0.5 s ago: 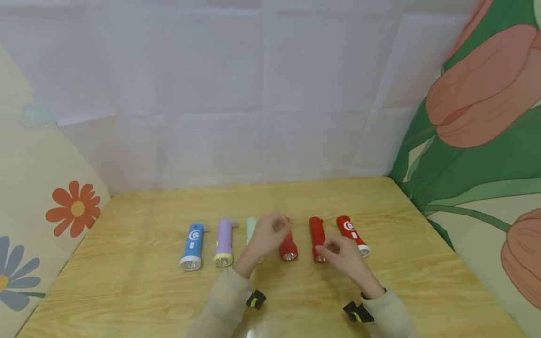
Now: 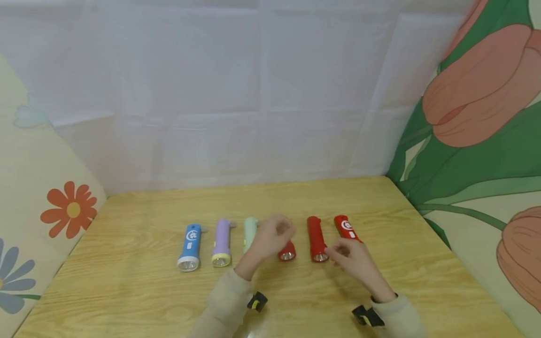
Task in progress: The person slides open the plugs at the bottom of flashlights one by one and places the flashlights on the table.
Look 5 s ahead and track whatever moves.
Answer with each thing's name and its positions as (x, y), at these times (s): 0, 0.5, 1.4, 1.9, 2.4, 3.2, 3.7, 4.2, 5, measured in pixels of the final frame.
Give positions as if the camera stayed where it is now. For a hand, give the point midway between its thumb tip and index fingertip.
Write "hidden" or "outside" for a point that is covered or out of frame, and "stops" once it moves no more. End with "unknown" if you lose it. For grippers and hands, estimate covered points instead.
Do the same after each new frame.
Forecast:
plain red flashlight: (317, 238) (317, 238) (317, 238) (317, 238) (313, 232) (314, 231) stops
left hand: (296, 231) (302, 230) (308, 218) (311, 219) (312, 218) (314, 222) (313, 222) (313, 220) (311, 215)

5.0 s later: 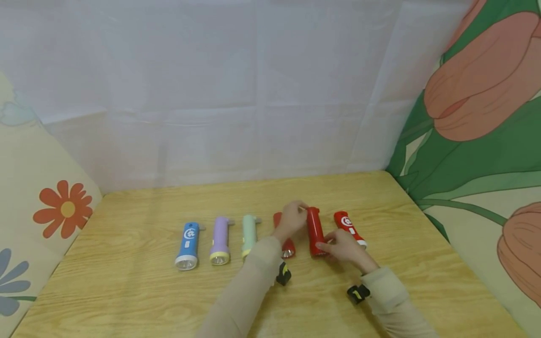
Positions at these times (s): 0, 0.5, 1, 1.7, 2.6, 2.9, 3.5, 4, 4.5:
left hand: (311, 212) (312, 210) (311, 209) (313, 206) (317, 206) (319, 206) (322, 205) (322, 209) (321, 212)

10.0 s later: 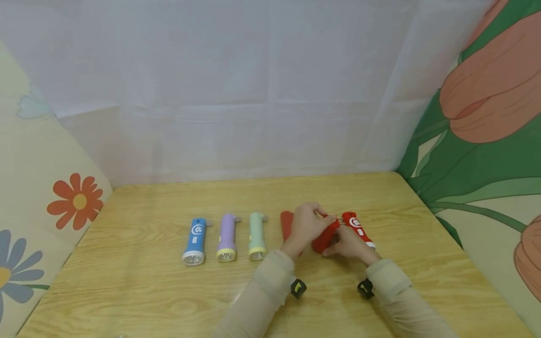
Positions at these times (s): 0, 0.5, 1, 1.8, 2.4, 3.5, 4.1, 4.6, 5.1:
left hand: (335, 220) (335, 220) (335, 219) (331, 220) (330, 223) (329, 219) (326, 216) (324, 214) (322, 214)

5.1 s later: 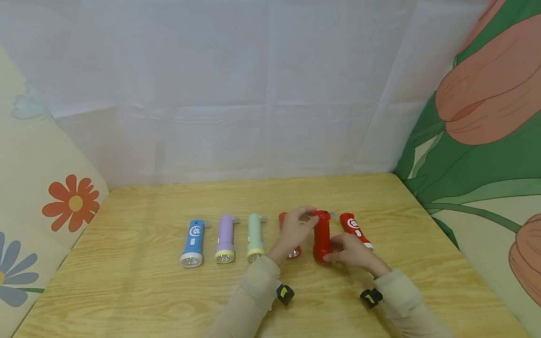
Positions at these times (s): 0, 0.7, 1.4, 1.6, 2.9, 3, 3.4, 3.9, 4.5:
right hand: (326, 255) (327, 254) (326, 251) (327, 250) (326, 245) stops

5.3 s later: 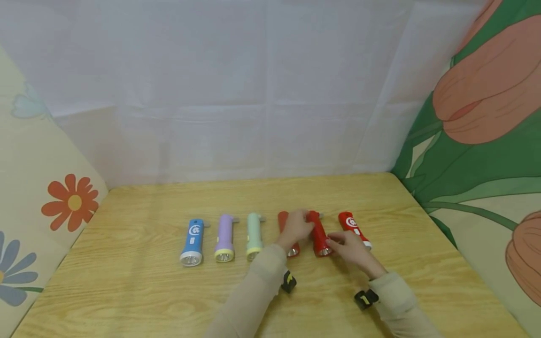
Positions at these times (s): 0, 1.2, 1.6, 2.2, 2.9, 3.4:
left hand: (315, 221) (325, 221) (331, 222) (344, 222) (350, 214) (346, 212)
right hand: (330, 241) (352, 246) (361, 247) (373, 248) stops

